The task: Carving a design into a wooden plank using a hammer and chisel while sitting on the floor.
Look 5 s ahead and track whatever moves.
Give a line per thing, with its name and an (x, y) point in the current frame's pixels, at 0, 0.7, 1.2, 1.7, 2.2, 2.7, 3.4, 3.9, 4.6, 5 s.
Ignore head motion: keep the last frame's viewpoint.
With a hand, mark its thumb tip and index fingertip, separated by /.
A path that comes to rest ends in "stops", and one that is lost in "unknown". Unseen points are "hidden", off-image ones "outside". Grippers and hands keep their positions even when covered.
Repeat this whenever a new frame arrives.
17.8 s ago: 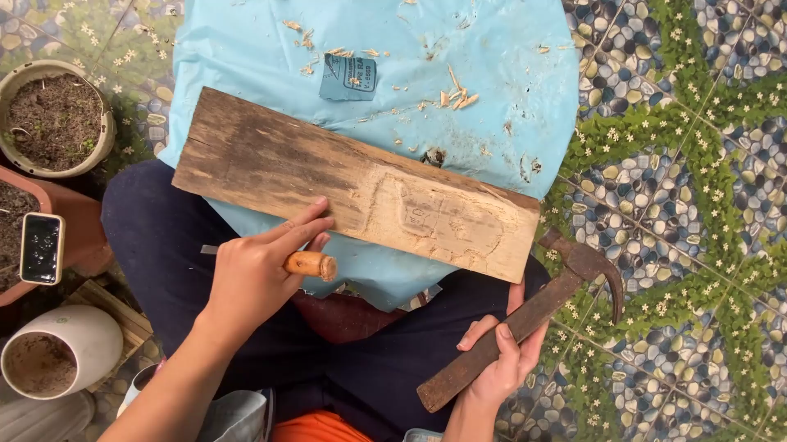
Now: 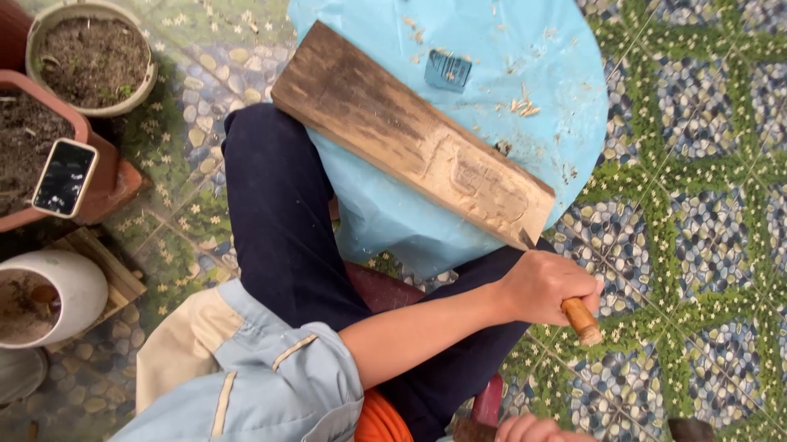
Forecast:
chisel with orange wooden handle: (561, 292) (556, 278) (556, 288) (567, 277) (576, 281) (577, 278) (568, 276) (564, 275) (555, 272) (549, 274)
rusty claw hammer: (590, 437) (561, 404) (598, 422) (604, 438) outside outside (620, 409) (611, 430) (628, 424) (592, 418)
left hand: (594, 306)/(577, 307) (584, 304)/(567, 300) (591, 304)/(567, 301) (581, 294)/(580, 289) (590, 295)/(590, 291) (594, 294)/(597, 289) (585, 292)/(578, 287) (577, 288)/(571, 284) (568, 287)/(563, 283) (563, 286)/(555, 284)
right hand: (553, 425)/(570, 424) (523, 400)/(522, 397) (559, 409)/(559, 398) (571, 422)/(573, 414) (600, 432)/(598, 430) (624, 434)/(618, 437) (604, 411)/(587, 419) (606, 416)/(584, 423) (619, 425)/(595, 433) (591, 400)/(570, 410)

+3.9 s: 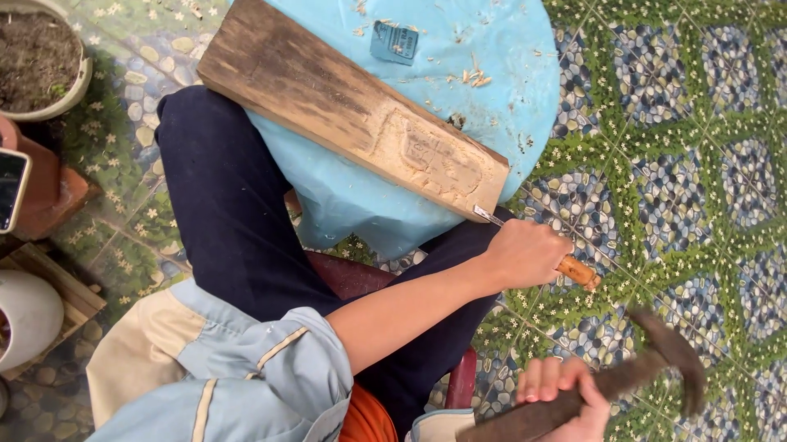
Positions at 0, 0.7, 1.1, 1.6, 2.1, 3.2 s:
chisel with orange wooden handle: (539, 248) (530, 245) (525, 248) (518, 244) (512, 243) (500, 246)
rusty claw hammer: (590, 393) (606, 386) (572, 383) (560, 381) (546, 365) (516, 363)
left hand: (552, 259)/(546, 256) (543, 259)/(538, 255) (539, 259)/(531, 257) (531, 258)/(526, 254) (525, 255)/(517, 253) (513, 261)/(508, 256)
right hand: (585, 380)/(564, 389) (597, 387)/(575, 397) (570, 367)/(550, 378) (564, 363)/(542, 373) (552, 361)/(534, 370) (529, 345)/(514, 354)

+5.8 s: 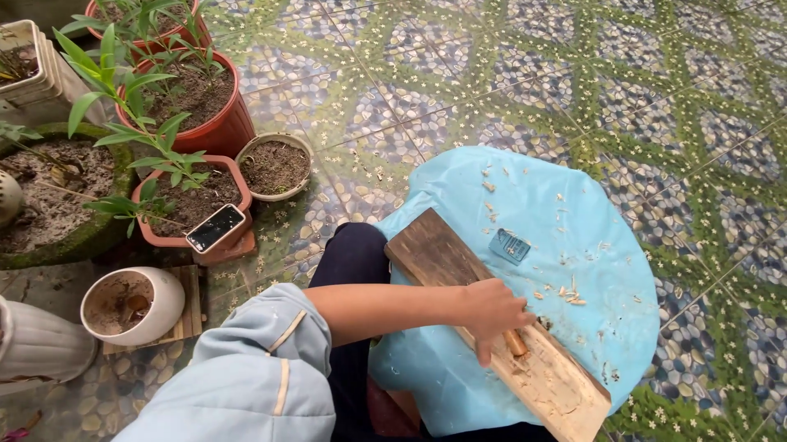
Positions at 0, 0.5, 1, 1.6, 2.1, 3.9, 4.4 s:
carved wooden plank: (496, 324) (491, 305) (488, 287) (505, 269) stops
chisel with orange wooden handle: (504, 324) (521, 323) (513, 302) outside outside outside outside
left hand: (478, 364)/(514, 317) (490, 359)/(522, 328) (480, 328)/(534, 293) outside outside outside outside

